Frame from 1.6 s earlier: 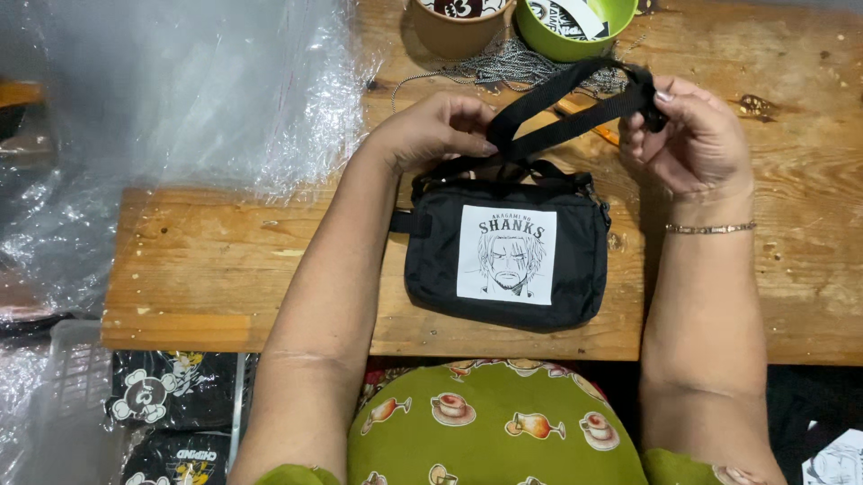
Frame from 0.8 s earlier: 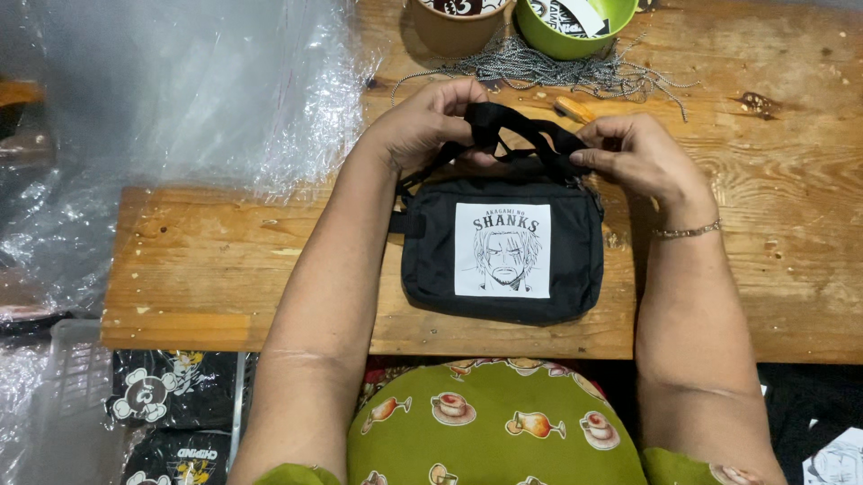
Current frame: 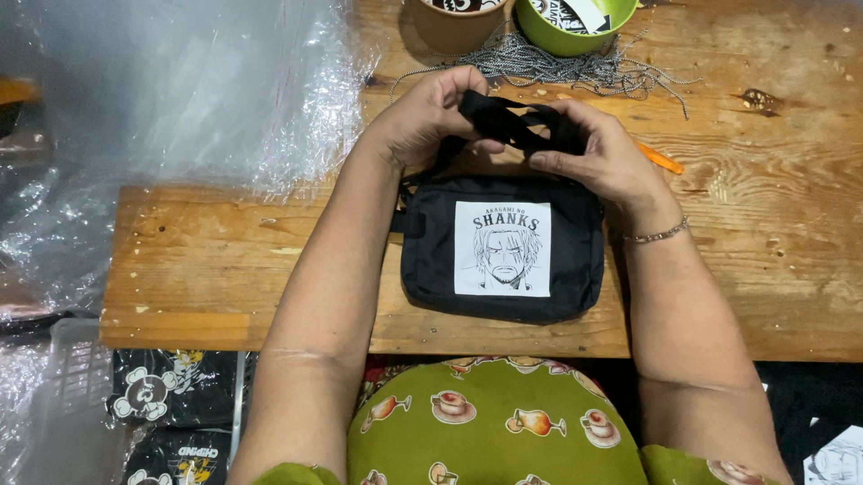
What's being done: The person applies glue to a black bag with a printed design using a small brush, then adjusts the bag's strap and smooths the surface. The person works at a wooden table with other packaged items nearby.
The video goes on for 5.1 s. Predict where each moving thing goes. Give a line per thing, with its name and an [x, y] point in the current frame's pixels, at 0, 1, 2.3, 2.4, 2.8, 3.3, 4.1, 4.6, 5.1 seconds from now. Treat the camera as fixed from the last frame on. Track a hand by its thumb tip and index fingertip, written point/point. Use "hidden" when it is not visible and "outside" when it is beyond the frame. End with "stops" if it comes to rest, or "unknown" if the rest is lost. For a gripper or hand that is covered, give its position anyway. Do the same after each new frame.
left hand: [490, 139]/[481, 102] [488, 136]/[494, 126] [493, 121]/[473, 115] [495, 121]/[476, 114] [493, 121]/[474, 113] [492, 123]/[475, 115] [493, 131]/[480, 122] [486, 128]/[471, 119] [500, 136]/[485, 127]
right hand: [532, 162]/[530, 121] [580, 163]/[562, 157] [580, 133]/[572, 133] [575, 155]/[569, 135] [589, 143]/[588, 113] [614, 151]/[614, 109] [610, 125]/[614, 84] [637, 119]/[629, 75] [579, 141]/[580, 102]

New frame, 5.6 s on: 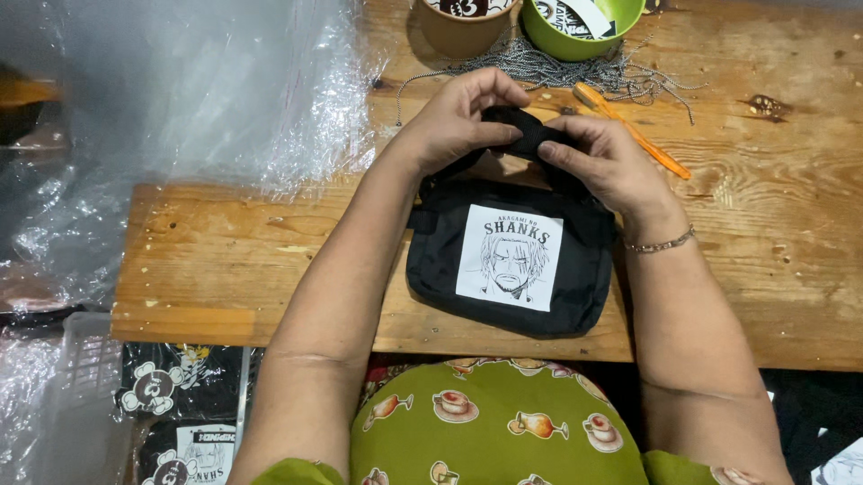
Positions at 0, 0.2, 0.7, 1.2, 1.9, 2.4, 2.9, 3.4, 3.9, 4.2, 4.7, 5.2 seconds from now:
black bag with white Shanks print: [510, 256] [510, 258] [515, 249] [512, 246] [510, 249] [511, 251] [507, 256] [509, 265] [498, 269] [499, 269] [492, 270] [499, 276]
left hand: [521, 136]/[522, 102] [516, 152]/[510, 85] [502, 149]/[499, 146] [524, 138]/[504, 121] [550, 229]/[524, 186] [540, 205]/[522, 202] [548, 211]/[527, 201] [532, 221]/[509, 191] [511, 208]/[498, 187] [514, 213]/[489, 194] [520, 224]/[472, 213] [511, 225]/[477, 216]
right hand: [542, 150]/[528, 139] [560, 138]/[560, 140] [544, 133]/[544, 132] [549, 120]/[555, 123] [560, 112]/[549, 104] [597, 98]/[560, 74] [518, 160]/[520, 153] [516, 200]/[504, 215] [500, 223]/[482, 193] [510, 232]/[513, 219] [545, 227]/[554, 176] [542, 243]/[548, 195]

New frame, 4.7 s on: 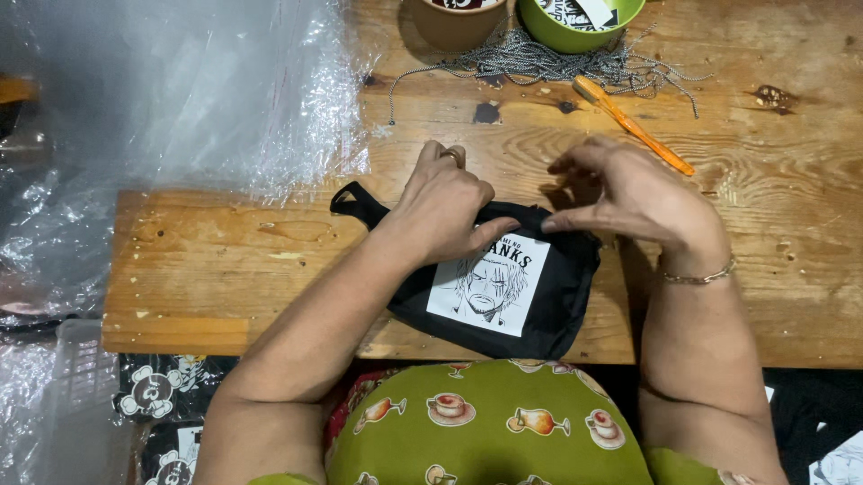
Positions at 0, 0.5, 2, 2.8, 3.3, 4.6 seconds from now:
black bag with white Shanks print: [489, 275] [497, 281] [499, 285] [507, 288] [497, 244] [480, 249]
left hand: [518, 227]/[469, 215] [508, 228]/[474, 219] [490, 235]/[458, 230] [492, 241]/[478, 226] [504, 205]/[474, 182] [491, 174]/[450, 173]
right hand: [544, 232]/[553, 177] [541, 247]/[547, 196] [503, 246]/[515, 231] [504, 262]/[544, 259] [504, 199]/[510, 188] [529, 219]/[553, 212]

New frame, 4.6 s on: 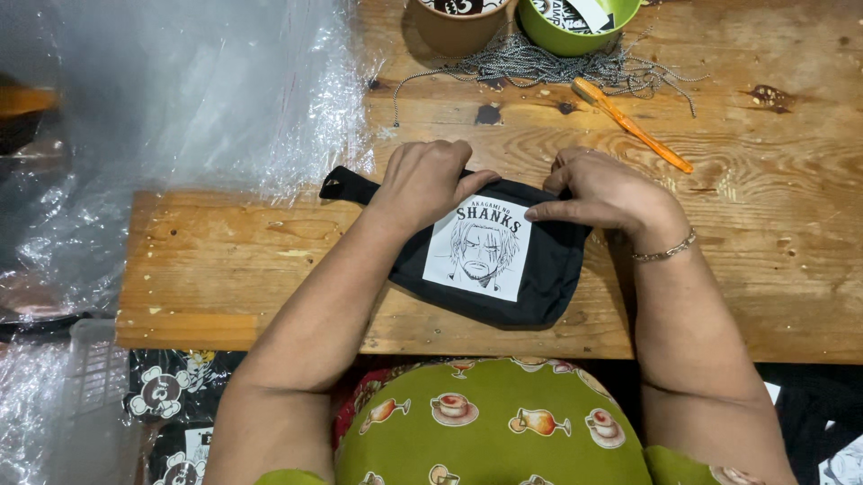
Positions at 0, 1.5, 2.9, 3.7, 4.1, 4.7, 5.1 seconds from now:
black bag with white Shanks print: [483, 247] [485, 257] [482, 207] [488, 209] [490, 208] [491, 202] [500, 207]
left hand: [493, 173]/[453, 173] [502, 240]/[470, 182] [519, 231]/[506, 153] [500, 240]/[502, 163] [512, 243]/[502, 165] [463, 145]/[422, 128] [444, 130]/[446, 125]
right hand: [531, 217]/[554, 210] [489, 244]/[479, 227] [496, 166]/[517, 111] [484, 221]/[508, 157] [492, 218]/[512, 160] [509, 204]/[521, 152] [512, 201]/[526, 138]

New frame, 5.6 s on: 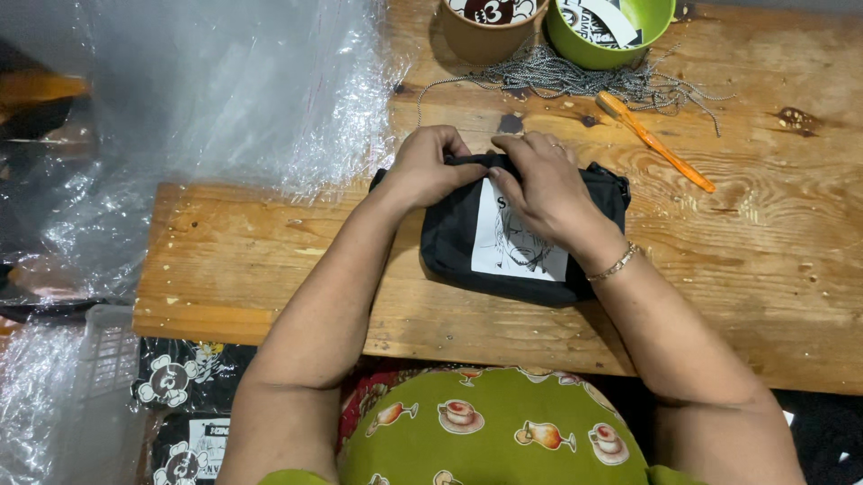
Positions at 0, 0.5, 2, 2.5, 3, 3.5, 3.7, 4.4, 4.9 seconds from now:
left hand: [480, 175]/[469, 167] [495, 163]/[497, 128] [494, 162]/[493, 148] [525, 150]/[544, 167] [520, 168]/[506, 168] [509, 159]/[475, 168] [500, 154]/[470, 162] [532, 197]/[526, 149] [522, 207]/[518, 149]
right hand: [492, 172]/[494, 141] [506, 175]/[503, 157] [536, 179]/[541, 163] [534, 177]/[539, 163] [525, 175]/[542, 160] [502, 188]/[530, 166] [493, 187]/[526, 167] [531, 181]/[536, 135] [492, 239]/[520, 173]

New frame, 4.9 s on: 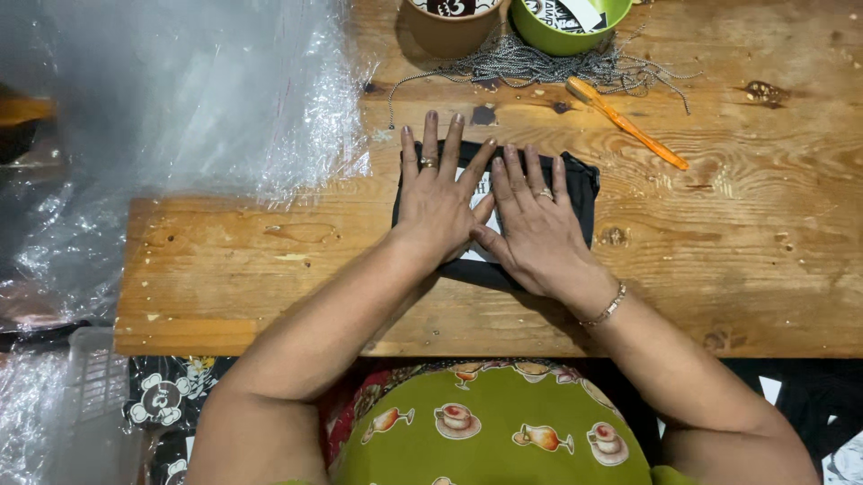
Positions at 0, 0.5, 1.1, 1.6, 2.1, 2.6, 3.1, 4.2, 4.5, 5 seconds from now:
black bag with white Shanks print: [495, 216] [498, 214] [485, 198] [480, 201] [484, 200] [483, 201] [479, 200] [460, 212] [460, 211] [467, 209]
left hand: [499, 197]/[491, 140] [502, 192]/[481, 140] [476, 172]/[461, 126] [474, 174]/[472, 128] [487, 181]/[487, 134] [489, 184]/[485, 138] [508, 214]/[481, 137] [512, 236]/[487, 160] [514, 241]/[473, 156] [522, 246]/[482, 150]
right hand: [471, 231]/[494, 163] [514, 222]/[554, 156] [497, 204]/[543, 141] [483, 203]/[522, 137] [535, 145]/[550, 123] [532, 149]/[540, 122] [492, 166]/[511, 113] [496, 193]/[509, 141] [501, 193]/[516, 139] [534, 173]/[564, 114]

